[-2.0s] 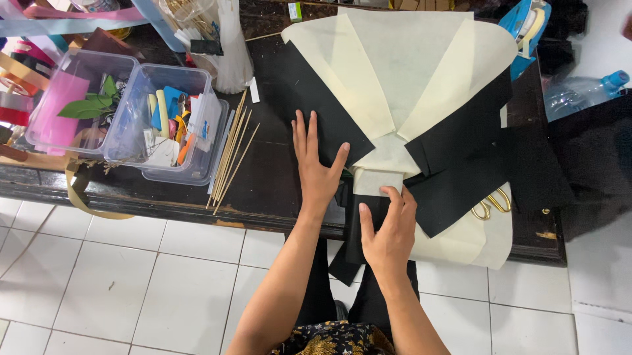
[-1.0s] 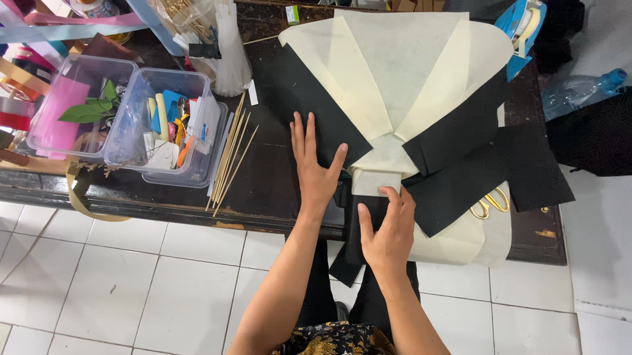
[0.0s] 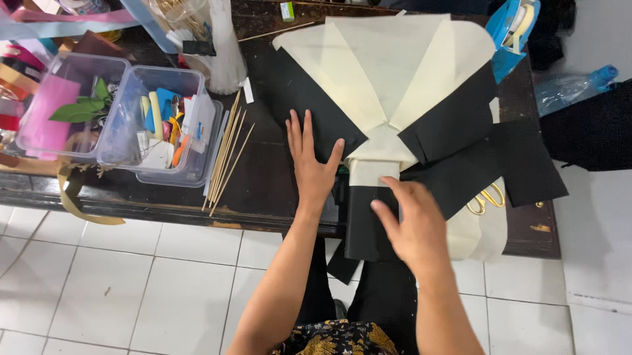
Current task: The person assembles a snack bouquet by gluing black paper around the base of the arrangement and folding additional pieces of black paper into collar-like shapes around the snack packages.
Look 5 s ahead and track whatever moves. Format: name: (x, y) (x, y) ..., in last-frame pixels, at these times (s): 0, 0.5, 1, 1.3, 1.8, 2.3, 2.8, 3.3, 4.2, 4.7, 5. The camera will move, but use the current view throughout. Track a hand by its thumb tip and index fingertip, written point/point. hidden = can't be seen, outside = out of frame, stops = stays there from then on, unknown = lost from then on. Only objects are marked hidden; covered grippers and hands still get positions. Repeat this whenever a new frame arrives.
snack bouquet wrapped in black and cream paper: (381, 126) (376, 120) (382, 120) (388, 119) (383, 121) (384, 141) (383, 128) (372, 129) (370, 163) (370, 154) (372, 153)
left hand: (343, 140)/(306, 110) (342, 138)/(308, 109) (326, 136)/(279, 112) (322, 124)/(282, 101) (332, 132)/(304, 104) (334, 139)/(306, 111) (333, 139)/(304, 112) (331, 148)/(299, 123) (336, 170)/(294, 147) (332, 170)/(290, 140) (335, 169)/(289, 139)
right hand: (374, 201)/(383, 179) (349, 131)/(354, 127) (353, 131)/(356, 135) (355, 130)/(357, 135) (352, 137)/(358, 137) (356, 138)/(357, 141) (361, 146)/(359, 145) (341, 145)/(338, 140) (345, 165)/(344, 165) stops

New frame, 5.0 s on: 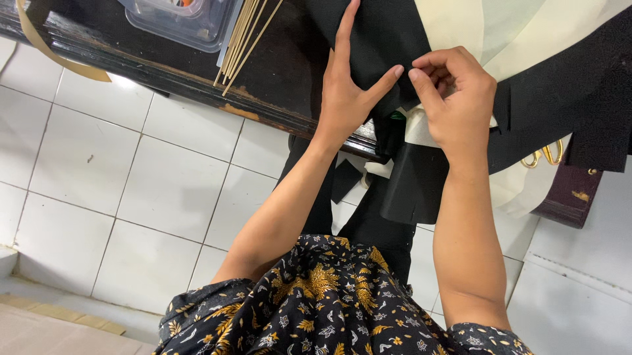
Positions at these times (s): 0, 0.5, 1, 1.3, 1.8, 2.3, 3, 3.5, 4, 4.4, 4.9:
snack bouquet wrapped in black and cream paper: (464, 54) (467, 54) (465, 53) (464, 42) (462, 45) (470, 51) (477, 38) (475, 37) (472, 37) (473, 40) (476, 44)
left hand: (400, 68)/(354, 5) (400, 67)/(356, 2) (403, 68)/outside (403, 67)/outside (400, 64)/outside (403, 64)/outside (405, 62)/outside (411, 60)/outside (408, 61)/outside (406, 60)/outside (408, 60)/outside
right hand: (415, 70)/(415, 68) (415, 72)/(416, 72) (419, 75)/(418, 72) (426, 66)/(424, 53) (423, 68)/(422, 66) (435, 69)/(432, 69) (435, 60)/(431, 71) (428, 65)/(427, 57) stops

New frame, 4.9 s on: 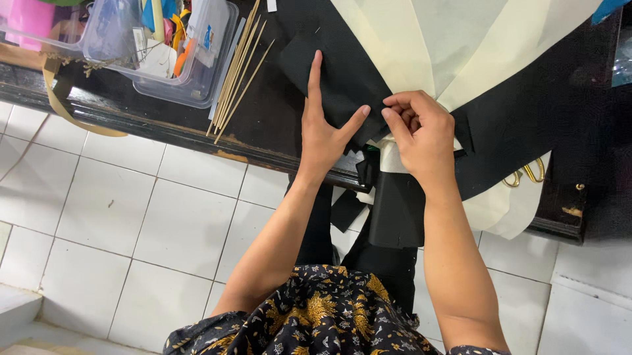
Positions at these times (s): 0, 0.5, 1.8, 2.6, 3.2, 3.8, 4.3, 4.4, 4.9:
snack bouquet wrapped in black and cream paper: (425, 89) (427, 85) (425, 67) (423, 70) (425, 68) (430, 65) (430, 71) (432, 67) (427, 79)
left hand: (366, 107)/(318, 56) (370, 102)/(318, 47) (365, 110)/(314, 73) (369, 92)/(314, 43) (366, 84)/(313, 36) (370, 82)/(317, 29) (375, 86)/(318, 27) (377, 83)/(318, 23) (379, 70)/(321, 7)
right hand: (386, 110)/(385, 105) (388, 103)/(386, 99) (392, 88)/(387, 85) (391, 90)/(386, 84) (387, 93)/(383, 86) (390, 91)/(386, 85) (392, 93)/(390, 88) (392, 93)/(391, 87) (405, 107)/(406, 103)

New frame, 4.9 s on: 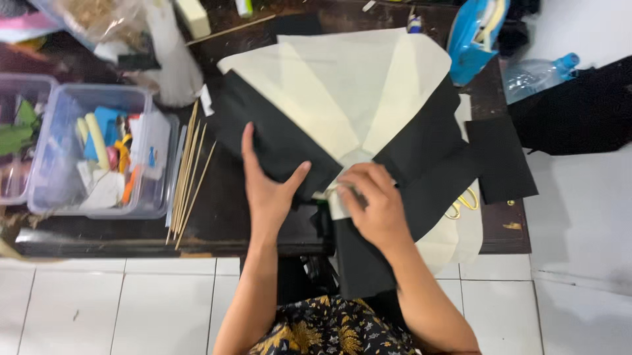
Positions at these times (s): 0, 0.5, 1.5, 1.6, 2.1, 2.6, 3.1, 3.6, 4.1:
snack bouquet wrapped in black and cream paper: (351, 158) (330, 149) (327, 149) (327, 147) (352, 156) stops
blue hot glue gun: (415, 24) (415, 24) outside outside (344, 109) (394, 56) (420, 55) (443, 44) (405, 58)
left hand: (309, 158)/(246, 118) (291, 158)/(225, 128) (283, 164)/(227, 132) (283, 163)/(227, 130) (319, 172)/(258, 134) (316, 162)/(266, 129) (315, 156)/(269, 125) (312, 151)/(262, 121) (319, 154)/(257, 124)
right hand: (340, 183)/(339, 180) (362, 147)/(363, 152) outside outside (346, 138)/(350, 117) (391, 98)/(379, 88) (408, 96)/(398, 89) (425, 86)/(414, 77) (395, 93)/(389, 89)

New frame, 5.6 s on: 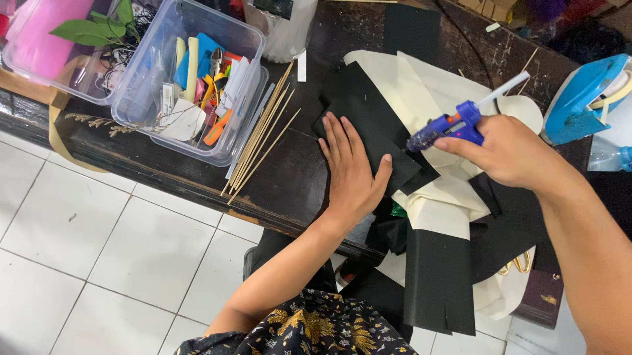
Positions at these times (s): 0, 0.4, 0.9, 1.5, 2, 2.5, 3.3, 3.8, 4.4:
snack bouquet wrapped in black and cream paper: (439, 168) (445, 168) (446, 173) (453, 173) (446, 170) (440, 168) (433, 167) (440, 163) (449, 162)
blue hot glue gun: (449, 128) (507, 117) (538, 119) (529, 130) (475, 96) (417, 84) (402, 98) (519, 49) (542, 46)
left hand: (386, 155)/(344, 119) (393, 152)/(380, 133) (399, 174)/(393, 141) (432, 198)/(416, 161) (332, 112)/(318, 99) (330, 123)/(336, 120) (328, 121)/(335, 119) (327, 108)/(325, 96) (331, 104)/(324, 93)
right hand: (439, 143)/(456, 143) (494, 125)/(491, 152) (523, 120)/(506, 140) (512, 125)/(487, 145) (459, 97)/(451, 121) (405, 93)/(412, 116) (390, 111)/(429, 127) (506, 49)/(503, 67) (531, 50)/(524, 54)

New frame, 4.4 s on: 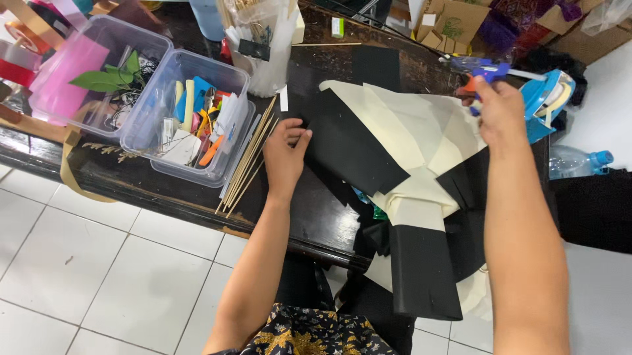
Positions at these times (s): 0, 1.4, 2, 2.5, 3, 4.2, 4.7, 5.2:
snack bouquet wrapped in black and cream paper: (417, 173) (420, 185) (420, 197) (521, 191) (390, 157) (375, 176) stops
blue hot glue gun: (481, 72) (497, 119) stops
left hand: (309, 131)/(303, 122) (372, 197)/(374, 181) (423, 287)/(415, 235) (457, 298)/(478, 259) (302, 180)/(328, 169) (337, 215)/(316, 191) (343, 218)/(325, 190) (329, 182)/(316, 167)
right hand: (476, 77)/(471, 80) (420, 236)/(417, 217) (418, 270)/(413, 242) (465, 297)/(513, 248) (371, 252)/(395, 219) (432, 232)/(436, 217) (435, 212)/(425, 198) (446, 176)/(452, 176)

